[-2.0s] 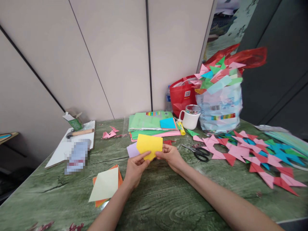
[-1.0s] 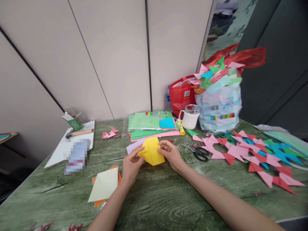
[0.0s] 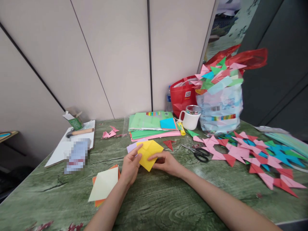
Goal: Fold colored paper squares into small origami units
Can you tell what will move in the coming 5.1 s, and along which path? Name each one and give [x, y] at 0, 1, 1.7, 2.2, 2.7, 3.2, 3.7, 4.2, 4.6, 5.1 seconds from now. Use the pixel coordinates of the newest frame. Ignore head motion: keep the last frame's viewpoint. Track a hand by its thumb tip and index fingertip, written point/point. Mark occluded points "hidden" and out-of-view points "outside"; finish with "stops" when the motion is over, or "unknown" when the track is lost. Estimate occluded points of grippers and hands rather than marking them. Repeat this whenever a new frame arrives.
yellow origami paper: [149, 154] [152, 148] [151, 147] [152, 147] [152, 147] [151, 147] [151, 148] [151, 146] stops
left hand: [143, 154]/[143, 144] [149, 157]/[147, 146] [150, 158]/[146, 146] [149, 157]/[147, 148] [150, 158]/[149, 148] [150, 158]/[148, 149] [149, 158]/[148, 150] [153, 160]/[149, 150] [151, 160]/[149, 151] [148, 158]/[146, 152]
right hand: [151, 166]/[148, 161] [153, 155]/[157, 154] [153, 155]/[154, 153] [152, 156]/[155, 152] [153, 156]/[155, 152] [153, 156]/[154, 153] [153, 156]/[154, 153] [153, 155]/[153, 153] [152, 159]/[153, 153] [157, 149]/[155, 145]

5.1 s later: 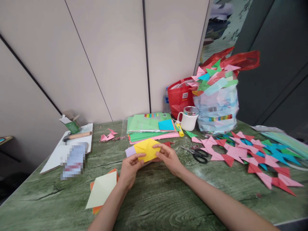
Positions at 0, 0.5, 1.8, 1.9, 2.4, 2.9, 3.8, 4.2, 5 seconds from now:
left hand: [147, 161]/[145, 155] [142, 156]/[140, 146] [147, 160]/[146, 148] [146, 159]/[146, 149] [149, 162]/[148, 150] [150, 162]/[148, 151] [150, 163]/[149, 153] [149, 163]/[147, 152] [148, 161]/[146, 150]
right hand: [156, 152]/[154, 148] [155, 154]/[154, 150] [152, 162]/[155, 159] [152, 161]/[156, 158] [152, 160]/[155, 156] [152, 159]/[154, 156] [151, 162]/[153, 156] [154, 160]/[152, 154] [156, 157]/[154, 153]

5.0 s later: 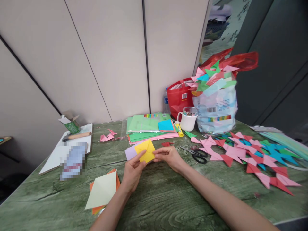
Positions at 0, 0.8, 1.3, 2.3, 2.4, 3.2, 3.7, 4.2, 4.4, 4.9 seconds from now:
yellow origami paper: [146, 151] [148, 156] [147, 161] [149, 156] [149, 155] [151, 155] [149, 157] [146, 155] [145, 155] [146, 152]
left hand: [147, 161]/[145, 150] [142, 156]/[133, 142] [142, 155]/[140, 147] [145, 158]/[144, 152] [146, 158]/[144, 150] [147, 158]/[146, 154] [145, 159]/[146, 157] [147, 162]/[150, 157] [147, 163]/[151, 159] [145, 161]/[148, 156]
right hand: [155, 157]/[153, 153] [155, 158]/[151, 154] [153, 161]/[150, 156] [154, 159]/[151, 152] [153, 159]/[152, 153] [156, 152]/[158, 150] [156, 156]/[151, 150] [155, 159]/[150, 156] [153, 164]/[149, 162] [151, 165]/[154, 155]

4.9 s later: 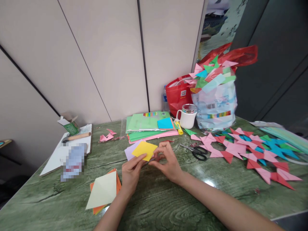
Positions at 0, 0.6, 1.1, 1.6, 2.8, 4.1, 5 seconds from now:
left hand: [144, 160]/[147, 155] [146, 160]/[146, 158] [146, 160]/[144, 157] [146, 159]/[136, 161] [147, 159]/[145, 155] [146, 159]/[146, 157] [148, 158]/[146, 162]
right hand: [150, 164]/[153, 154] [151, 159]/[151, 158] [150, 159]/[152, 157] [151, 158]/[157, 148] [148, 161]/[150, 152] [149, 165]/[149, 157] [150, 162]/[150, 154]

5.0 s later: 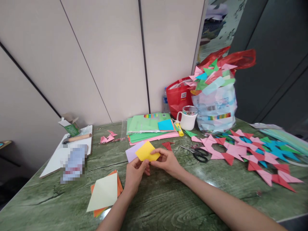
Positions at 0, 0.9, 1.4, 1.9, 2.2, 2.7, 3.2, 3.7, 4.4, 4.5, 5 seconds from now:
yellow origami paper: [147, 152] [144, 154] [151, 156] [150, 158] [152, 155] [151, 162] [147, 159] [146, 159] [147, 159] [147, 159] [150, 160]
left hand: [149, 160]/[148, 164] [142, 157]/[141, 156] [147, 160]/[146, 157] [144, 163]/[147, 158] [150, 166]/[152, 157] [154, 164]/[151, 168] [147, 159]/[146, 162] [146, 159]/[146, 159] [147, 159]/[140, 155] [146, 159]/[137, 154] [152, 164]/[151, 157]
right hand: [151, 164]/[151, 155] [152, 161]/[156, 152] [152, 160]/[149, 155] [149, 164]/[147, 160] [152, 157]/[152, 154] [151, 161]/[149, 155] [150, 164]/[148, 150] [149, 163]/[151, 162] stops

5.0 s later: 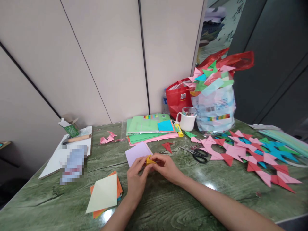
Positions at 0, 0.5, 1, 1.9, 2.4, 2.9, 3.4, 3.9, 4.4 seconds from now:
yellow origami paper: [150, 160] [149, 161] [148, 161] [149, 164] [148, 167] [147, 164] [151, 110] [165, 100] [167, 133]
left hand: [151, 165]/[151, 157] [146, 161]/[147, 160] [148, 162]/[149, 162] [148, 161]/[146, 162] [147, 162]/[146, 164] [148, 160]/[144, 169] [197, 172]/[203, 179] unknown
right hand: [149, 165]/[149, 164] [150, 164]/[151, 159] [150, 163]/[152, 164] [149, 165]/[151, 164] [148, 167]/[151, 166] [148, 168]/[149, 166] [155, 113]/[153, 111] [162, 98]/[166, 101] [161, 131]/[168, 132]

